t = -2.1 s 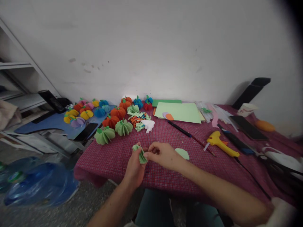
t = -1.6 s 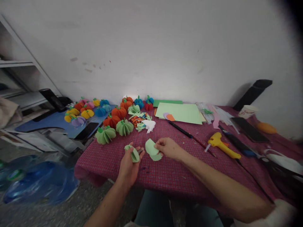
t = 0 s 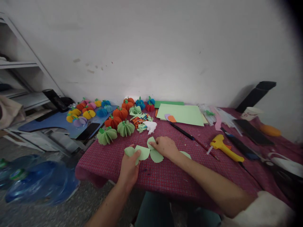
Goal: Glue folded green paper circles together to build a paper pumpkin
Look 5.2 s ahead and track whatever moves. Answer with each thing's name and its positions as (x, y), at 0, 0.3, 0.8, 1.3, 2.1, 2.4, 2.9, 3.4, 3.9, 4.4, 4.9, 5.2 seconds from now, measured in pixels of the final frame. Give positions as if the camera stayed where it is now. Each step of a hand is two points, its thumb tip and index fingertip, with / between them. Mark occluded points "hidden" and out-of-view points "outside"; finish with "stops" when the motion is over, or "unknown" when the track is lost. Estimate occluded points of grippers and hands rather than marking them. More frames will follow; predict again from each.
stack of folded green paper circles: (132, 154) (132, 153) (138, 153) (136, 157) (136, 157) (135, 157) (143, 157) (145, 162) (140, 158) (140, 155) stops
folded green paper circle: (143, 153) (142, 153) (150, 159) (153, 148) hidden hidden hidden hidden hidden hidden hidden hidden
folded green paper circle: hidden hidden hidden hidden (148, 153) (153, 147) hidden hidden hidden hidden hidden hidden
folded green paper circle: hidden hidden hidden hidden hidden hidden hidden hidden (148, 153) (152, 148) hidden hidden
left hand: (141, 150)/(135, 144) (141, 150)/(134, 144) (149, 152)/(141, 146) (132, 149)/(138, 145) (137, 152)/(138, 143) (134, 152)/(135, 144) (141, 148)/(147, 146) (149, 156)/(152, 150) (141, 152)/(142, 145) (138, 150)/(141, 143) (141, 150)/(144, 146) (142, 150)/(146, 144)
right hand: (151, 142)/(157, 146) (157, 142)/(157, 143) (149, 152)/(149, 155) (153, 143)/(155, 143) (151, 149)/(152, 155) (156, 142)/(157, 144) (142, 160)/(143, 161) (145, 148)/(147, 160) (152, 147)/(151, 148) (153, 145)/(153, 144) (146, 152)/(144, 158) (144, 156)/(146, 157)

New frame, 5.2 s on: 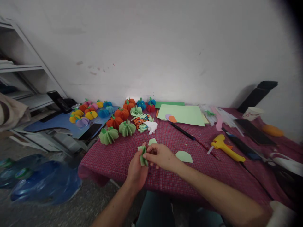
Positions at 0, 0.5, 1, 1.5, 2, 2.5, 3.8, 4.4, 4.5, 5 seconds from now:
stack of folded green paper circles: (143, 156) (145, 157) (145, 157) (138, 155) (146, 157) (146, 156) (143, 152) (143, 152) (145, 152) (138, 151)
folded green paper circle: hidden hidden (149, 159) (154, 148) hidden hidden hidden hidden hidden hidden
left hand: (143, 149)/(147, 143) (143, 149)/(147, 144) (143, 151)/(146, 143) (138, 148)/(140, 141) (146, 148)/(148, 144) (146, 146)/(147, 141) (143, 142)/(145, 139) (146, 142)/(144, 139) (148, 142)/(145, 140) (134, 143)/(137, 138)
right hand: (145, 155)/(146, 157) (145, 156)/(146, 159) (150, 156)/(148, 158) (157, 143)/(158, 145) (146, 156)/(149, 156) (154, 151)/(155, 156) (156, 147)/(156, 151) (157, 143)/(158, 144) (153, 146)/(154, 151) (157, 145)/(156, 150)

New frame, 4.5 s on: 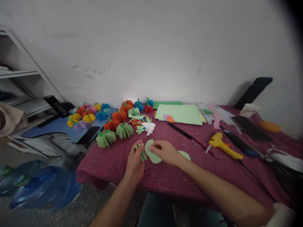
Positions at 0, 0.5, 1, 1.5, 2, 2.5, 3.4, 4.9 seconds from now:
stack of folded green paper circles: (142, 154) (134, 154) (147, 153) (156, 150) (156, 152) (160, 156) stops
left hand: (145, 144)/(142, 141) (131, 145)/(134, 140) (137, 141)/(149, 137) (154, 142)/(152, 142) (150, 147)/(149, 137) (163, 159)/(156, 141) (168, 159)/(166, 149) (197, 184)/(186, 156)
right hand: (150, 147)/(151, 152) (154, 146)/(154, 152) (146, 149)/(151, 154) (159, 135)/(157, 143) (158, 144)/(157, 145) (174, 142)/(171, 142) (180, 145)/(177, 146) (181, 145)/(178, 137)

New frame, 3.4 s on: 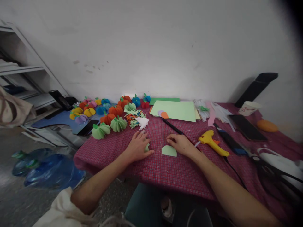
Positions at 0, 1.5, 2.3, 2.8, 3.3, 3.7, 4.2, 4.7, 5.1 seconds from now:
left hand: (154, 152)/(154, 143) (175, 175)/(172, 150) (176, 172)/(173, 150) (176, 178)/(171, 154) (175, 175)/(170, 153) (166, 174)/(162, 154) (164, 174)/(161, 158) stops
right hand: (168, 140)/(166, 141) (170, 140)/(168, 132) (179, 151)/(172, 147) (179, 162)/(173, 154) (178, 161)/(171, 154) (178, 153)/(171, 150) (169, 147)/(170, 143) (169, 149)/(169, 146) (169, 150)/(169, 146)

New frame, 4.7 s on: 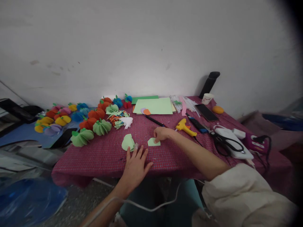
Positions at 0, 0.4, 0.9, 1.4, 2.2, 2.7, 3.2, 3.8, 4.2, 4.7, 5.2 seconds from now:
yellow hot glue gun: (184, 127) (184, 127) (184, 127) (184, 127) (184, 127) (183, 126) (189, 118) (182, 131) (179, 130) (169, 128) (171, 130)
left hand: (152, 162)/(149, 150) (152, 162)/(149, 150) (158, 157)/(156, 146) (165, 161)/(161, 145) (157, 138)/(161, 134) (147, 130)/(152, 127) (156, 140)/(158, 133) (155, 136)/(158, 134) (151, 134)/(153, 134) (171, 160)/(165, 150) (173, 161)/(164, 147)
right hand: (154, 141)/(154, 138) (154, 141)/(154, 139) (163, 138)/(162, 138) (168, 151)/(162, 146) (183, 133)/(178, 126) (188, 132)/(185, 125) (189, 124)/(186, 121) (182, 139)/(178, 137) (179, 138)/(175, 138) (169, 135)/(169, 138) (171, 137)/(172, 140)

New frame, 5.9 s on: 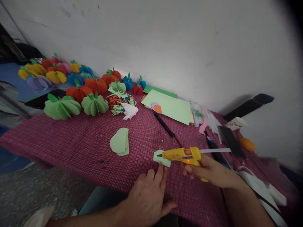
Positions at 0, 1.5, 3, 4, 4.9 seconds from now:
right hand: (185, 166)/(182, 170) (181, 169)/(183, 174) (180, 163)/(184, 172) (179, 164)/(183, 172) (186, 162)/(190, 171)

